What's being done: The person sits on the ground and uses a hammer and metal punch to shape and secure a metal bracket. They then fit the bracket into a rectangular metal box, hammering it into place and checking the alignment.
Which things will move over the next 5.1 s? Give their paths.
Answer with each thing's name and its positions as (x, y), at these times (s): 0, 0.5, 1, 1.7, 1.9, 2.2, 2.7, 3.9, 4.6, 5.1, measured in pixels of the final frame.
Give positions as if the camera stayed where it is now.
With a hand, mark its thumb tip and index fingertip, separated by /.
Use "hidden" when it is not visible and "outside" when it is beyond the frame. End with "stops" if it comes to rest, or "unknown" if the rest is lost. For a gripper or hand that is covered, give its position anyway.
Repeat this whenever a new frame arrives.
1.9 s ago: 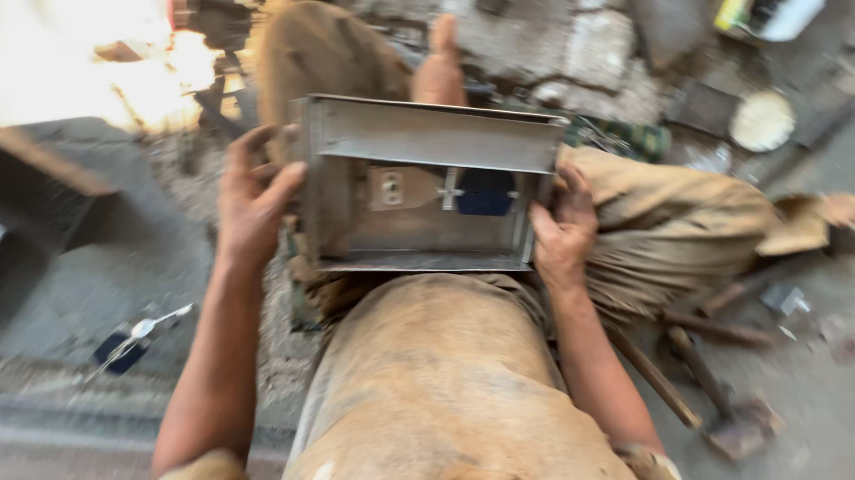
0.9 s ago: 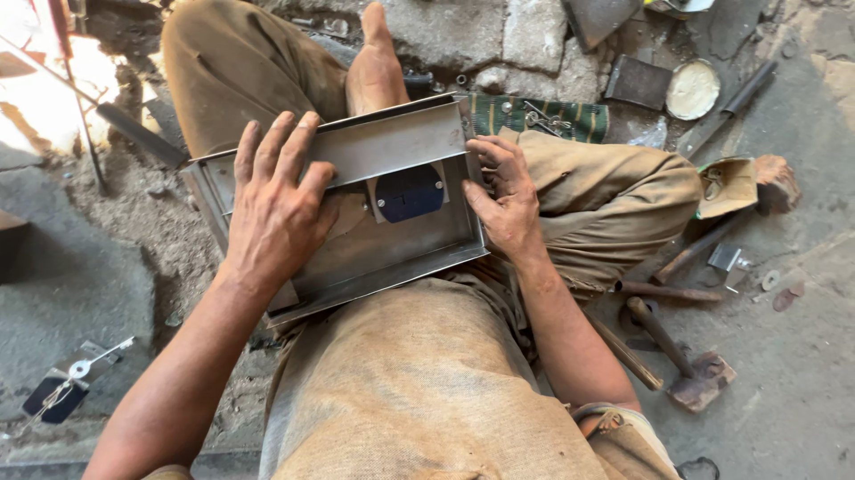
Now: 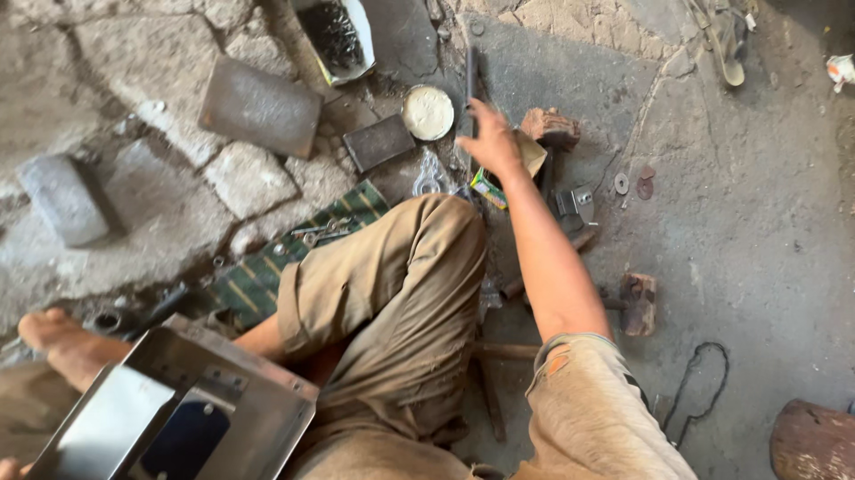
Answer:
rectangular steel lock box: (180, 427) (169, 428) (184, 427) (165, 451) (161, 453) (183, 435) (206, 403) (173, 418) (165, 425) (165, 430)
long steel channel bracket: (104, 429) (88, 436) (130, 407) (149, 396) (146, 398) (154, 394) (155, 392) (63, 367) (61, 370) (74, 366)
round tin of white paste: (427, 113) (449, 100) (260, 173) (232, 160) stops
left hand: (126, 436)/(73, 418) (124, 436)/(73, 395) (117, 466)/(62, 411) (135, 469)/(72, 404) (132, 470)/(69, 405) (135, 475)/(72, 413) (146, 440)/(88, 394) (92, 421)/(22, 369) (90, 427)/(30, 372) (100, 418)/(38, 373)
right hand: (458, 141)/(476, 96) (440, 142)/(472, 55) (298, 208)/(246, 118) (276, 200)/(242, 122) (276, 199)/(247, 120) (272, 201)/(247, 139) (266, 191)/(241, 125) (218, 319)/(179, 265) (217, 329)/(163, 282) (218, 330)/(155, 298)

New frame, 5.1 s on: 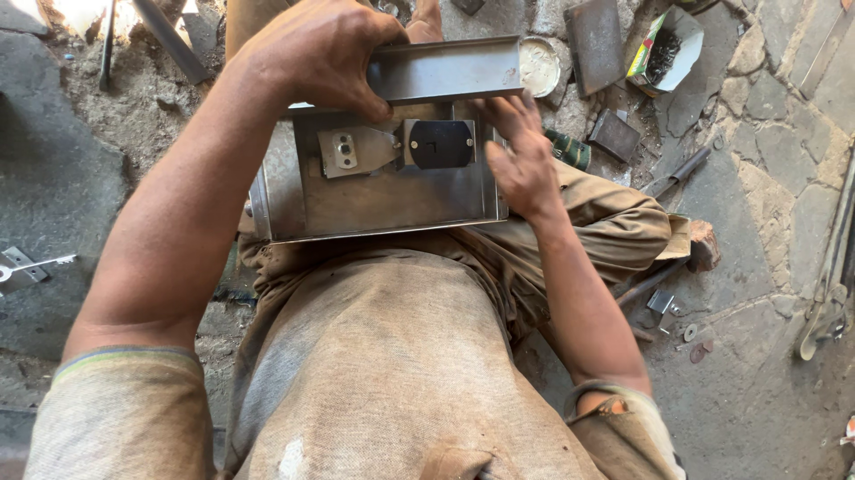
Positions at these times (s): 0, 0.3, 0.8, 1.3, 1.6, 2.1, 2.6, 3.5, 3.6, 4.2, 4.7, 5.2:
rectangular steel lock box: (381, 168) (377, 166) (374, 156) (377, 157) (375, 158) (393, 170) (403, 170) (367, 172) (373, 161) stops
long steel channel bracket: (417, 72) (418, 76) (421, 80) (423, 81) (421, 84) (415, 104) (417, 114) (377, 121) stops
left hand: (380, 116)/(392, 52) (377, 115)/(384, 60) (382, 118)/(388, 62) (384, 118)/(393, 62) (383, 119)/(393, 68) (382, 134)/(405, 68) (379, 141)/(405, 77) (300, 211)/(226, 155) (298, 202)/(227, 139) (301, 191)/(238, 126) (304, 194)/(244, 129) (307, 195)/(246, 133)
right hand: (494, 147)/(492, 91) (451, 213)/(445, 147) (422, 211)/(416, 132) (429, 210)/(424, 142) (453, 208)/(446, 146) (548, 146)/(558, 97) (544, 157)/(563, 113) (487, 156)/(486, 84) (487, 158)/(489, 87) (481, 169)/(490, 102) (474, 162)/(489, 103) (475, 159)/(489, 104)

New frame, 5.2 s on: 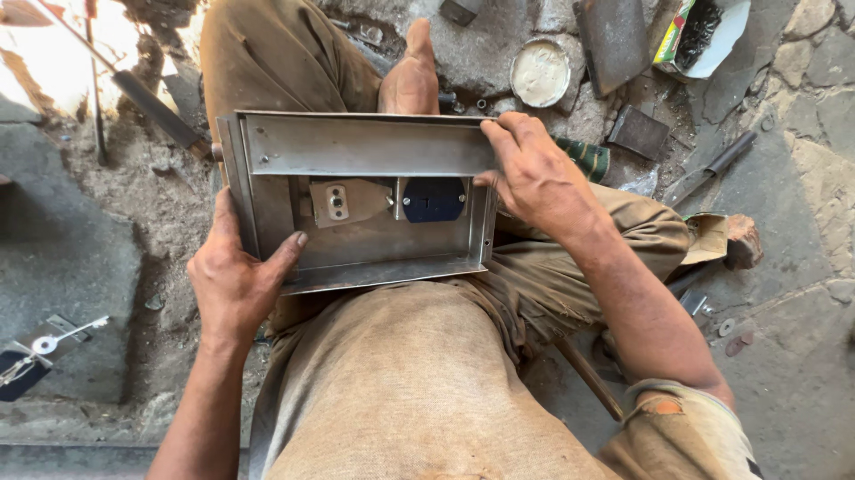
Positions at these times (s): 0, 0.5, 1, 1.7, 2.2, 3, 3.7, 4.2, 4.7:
rectangular steel lock box: (363, 200) (371, 195) (376, 200) (372, 199) (367, 203) (369, 204) (377, 207) (383, 207) (373, 206)
long steel channel bracket: (371, 145) (381, 143) (388, 149) (393, 145) (389, 148) (392, 149) (398, 154) (405, 156) (379, 152)
left hand: (303, 237)/(237, 182) (227, 254)/(220, 229) (236, 262)/(240, 240) (223, 168)/(220, 135) (223, 165)/(226, 138) (227, 165)/(228, 146) (218, 159)/(211, 138) (367, 223)/(315, 220) (368, 219)/(298, 196)
right hand: (479, 182)/(491, 122) (491, 184)/(491, 120) (503, 189)/(502, 120) (506, 183)/(508, 119) (506, 187)/(505, 129) (498, 189)/(504, 127) (505, 192)/(511, 131) (511, 198)/(519, 130) (484, 188)/(487, 124)

